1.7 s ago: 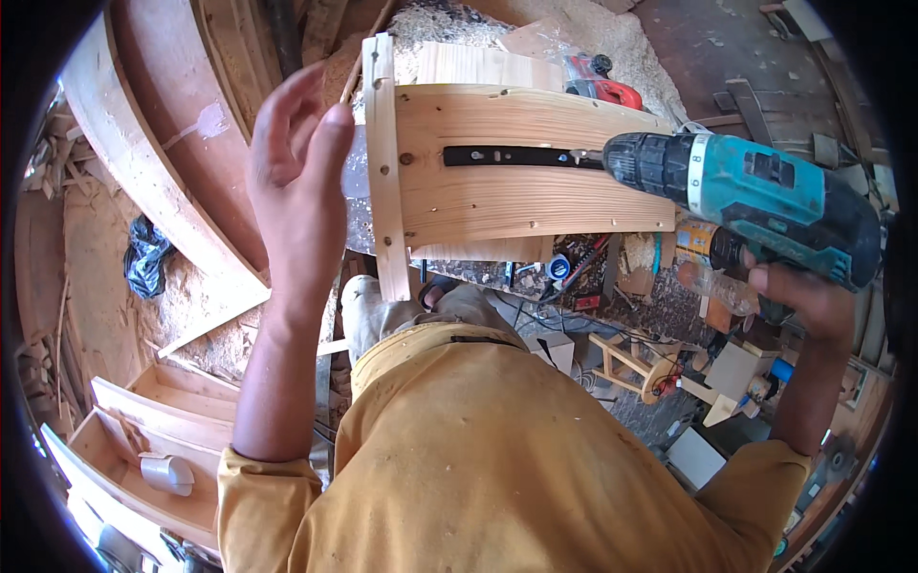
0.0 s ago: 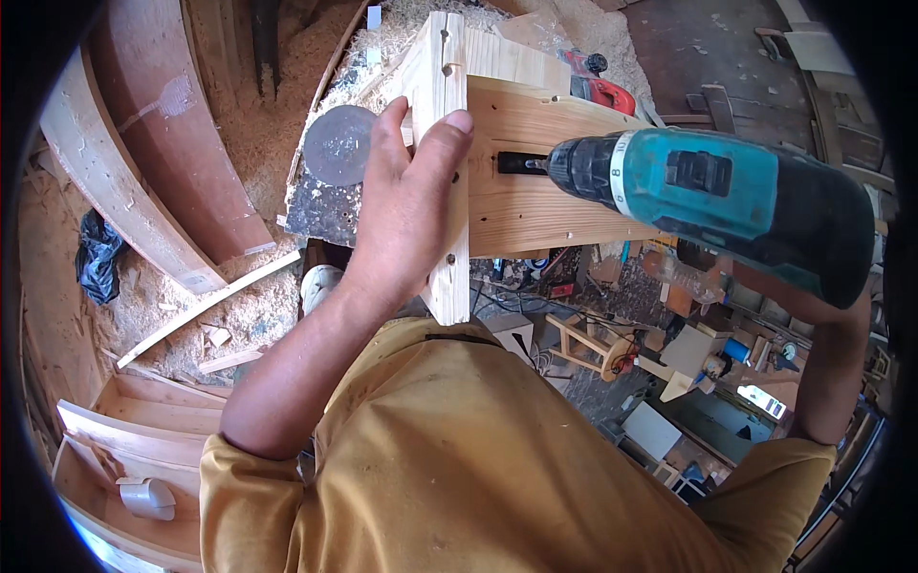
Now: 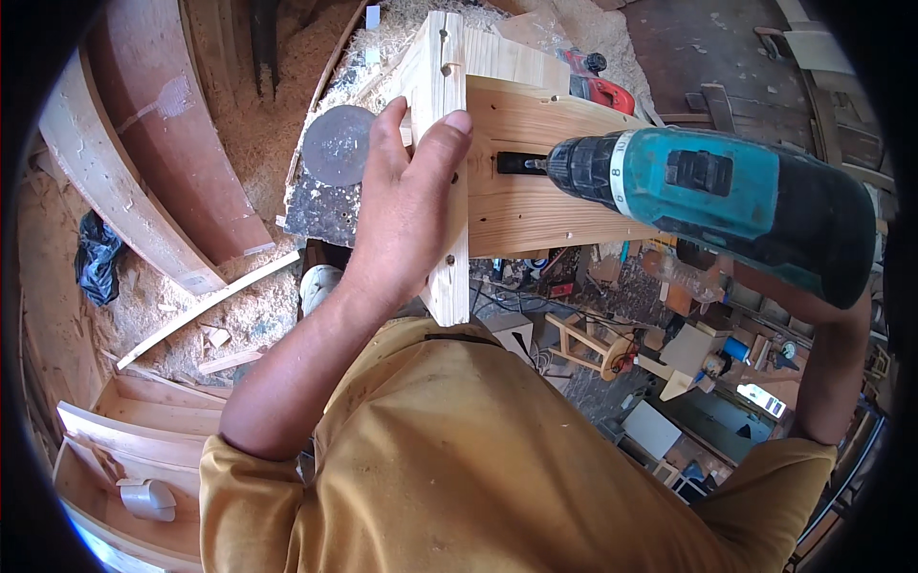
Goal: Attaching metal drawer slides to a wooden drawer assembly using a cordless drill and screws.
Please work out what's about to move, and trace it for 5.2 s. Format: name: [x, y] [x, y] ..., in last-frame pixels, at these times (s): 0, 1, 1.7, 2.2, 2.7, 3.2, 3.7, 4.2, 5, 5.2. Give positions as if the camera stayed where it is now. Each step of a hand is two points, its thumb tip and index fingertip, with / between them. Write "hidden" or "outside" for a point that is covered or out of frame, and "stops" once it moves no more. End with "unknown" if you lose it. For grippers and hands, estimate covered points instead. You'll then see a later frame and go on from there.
pine drawer with black metal slides: [516, 172] [510, 179] [549, 175] [546, 171] [549, 170] [545, 169] [544, 171] [547, 178] stops
teal and black cordless drill: [717, 193] [698, 233] [743, 207] [734, 201] [746, 209] [742, 208] [739, 199] [728, 192] [722, 171] [721, 169]
left hand: [458, 116]/[408, 108] [458, 127]/[404, 109] [440, 105]/[429, 98] [449, 111]/[439, 102] [463, 115]/[448, 98] [464, 116]/[443, 97] [454, 115]/[446, 99] [452, 109]/[444, 95] [453, 113]/[451, 105] [450, 114]/[444, 105]
right hand: [738, 272]/[736, 190] [795, 237]/[761, 168] [738, 269]/[745, 221] [748, 258]/[755, 196] [757, 263]/[760, 198] [753, 263]/[761, 197] [747, 257]/[757, 186] [739, 243]/[735, 191] [741, 237]/[729, 191] [743, 231]/[734, 185]

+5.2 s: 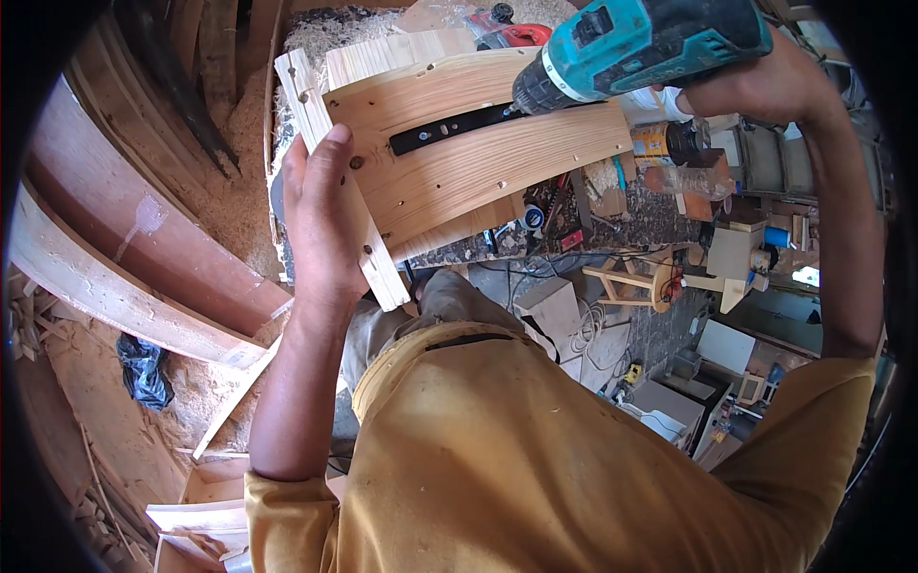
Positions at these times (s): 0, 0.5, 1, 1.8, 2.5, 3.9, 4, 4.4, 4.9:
pine drawer with black metal slides: [456, 143] [450, 137] [454, 127] [461, 118] [458, 131] [420, 54] [434, 33] [497, 3] [457, 64]
teal and black cordless drill: [643, 50] [630, 35] [679, 229] [631, 211] [604, 201] [615, 199] stops
left hand: [336, 134]/[345, 124] [324, 136]/[337, 126] [456, 232]/[403, 147] [454, 201]/[493, 105] [367, 183]/[238, 139] [399, 221]/[444, 183] [350, 233]/[422, 176] [391, 407]/[438, 136] unknown
right hand: [698, 104]/[666, 61] [684, 105]/[659, 45] [672, 249]/[660, 223] [618, 218]/[607, 208] [601, 221]/[597, 223] [610, 81]/[543, 48] [620, 60]/[545, 37] [601, 42]/[581, 8] [662, 63]/[630, 15]

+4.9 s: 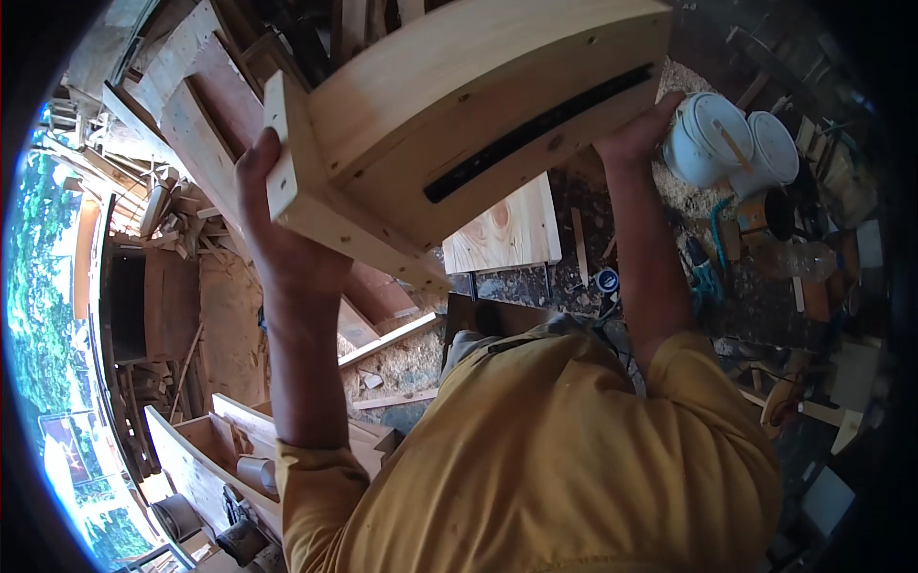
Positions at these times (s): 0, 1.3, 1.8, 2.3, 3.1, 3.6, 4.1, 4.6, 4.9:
pine drawer with black metal slides: [459, 136] [476, 205] [458, 201] [485, 196] stops
thin wood sliver: [611, 246] [611, 246] [611, 246] [611, 246] [615, 261] [619, 273] [606, 318] [613, 316] [594, 328]
left hand: [272, 162]/[292, 117] [351, 159]/[376, 168] [359, 177]/[376, 184] [372, 173]/[392, 186] [355, 200]/[368, 199] [383, 245]/[363, 226] [588, 322]/[588, 318] [600, 323]/[599, 321] [577, 336]/[577, 317]
right hand: [671, 97]/[620, 58] [666, 297]/[665, 296] [608, 256]/[607, 249] [610, 194]/[602, 180] [604, 247]/[613, 249] [627, 286]/[623, 286] [615, 325]/[617, 322] [622, 322]/[622, 318] [616, 328]/[616, 327]

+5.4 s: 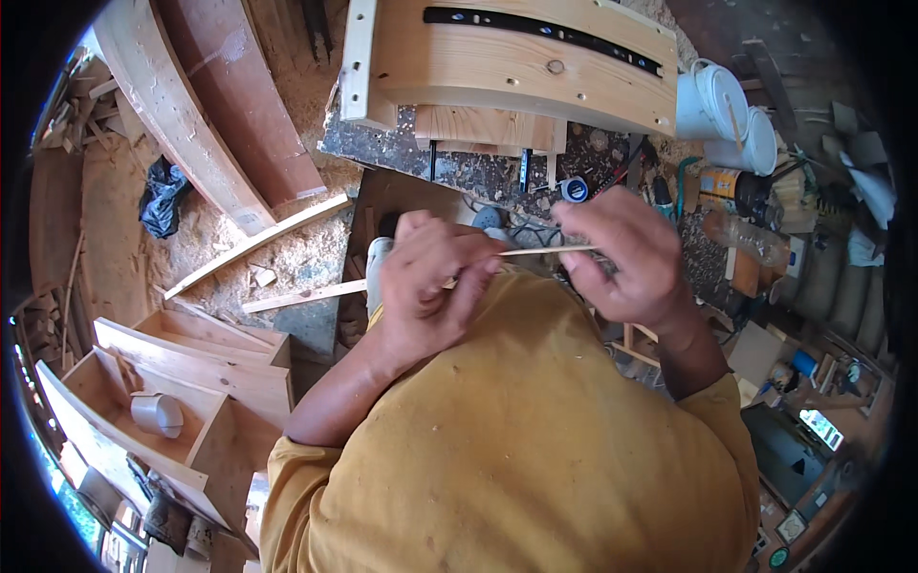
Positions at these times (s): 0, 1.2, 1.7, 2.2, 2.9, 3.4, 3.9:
thin wood sliver: [545, 251] [461, 252] [444, 247] [467, 245] [499, 289] [495, 258] [487, 265]
left hand: [495, 263]/[497, 253] [437, 259]/[432, 253] [456, 257]/[450, 250] [461, 259]/[457, 258] [491, 297]/[479, 300] [469, 267]/[480, 267] [481, 273]/[484, 274]
right hand: [574, 246]/[567, 221] [522, 243]/[517, 231] [486, 243]/[496, 246] [506, 241]/[507, 245] [515, 283]/[525, 286] [517, 261]/[503, 248] [503, 265]/[497, 243]

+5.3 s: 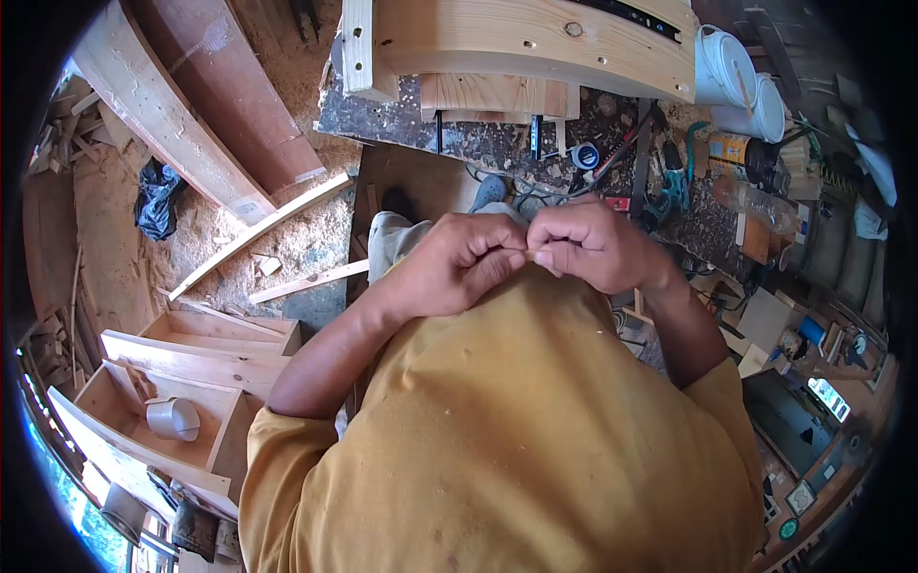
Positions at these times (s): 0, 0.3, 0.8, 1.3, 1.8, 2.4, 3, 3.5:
thin wood sliver: [528, 254] [516, 231] [512, 218] [511, 221] [522, 229] [544, 220] [565, 212] [564, 33]
left hand: [516, 250]/[511, 249] [502, 234]/[510, 246] [504, 227]/[510, 224] [508, 230]/[504, 227] [509, 236]/[508, 235] [527, 254]/[524, 251] [563, 215]/[560, 221] [552, 39]/[562, 28]
right hand: [542, 242]/[550, 243] [534, 229]/[521, 230] [526, 217]/[525, 216] [527, 220]/[531, 218] [538, 231]/[537, 229] [549, 253]/[550, 249] [626, 187]/[623, 173] [645, 199]/[654, 211]

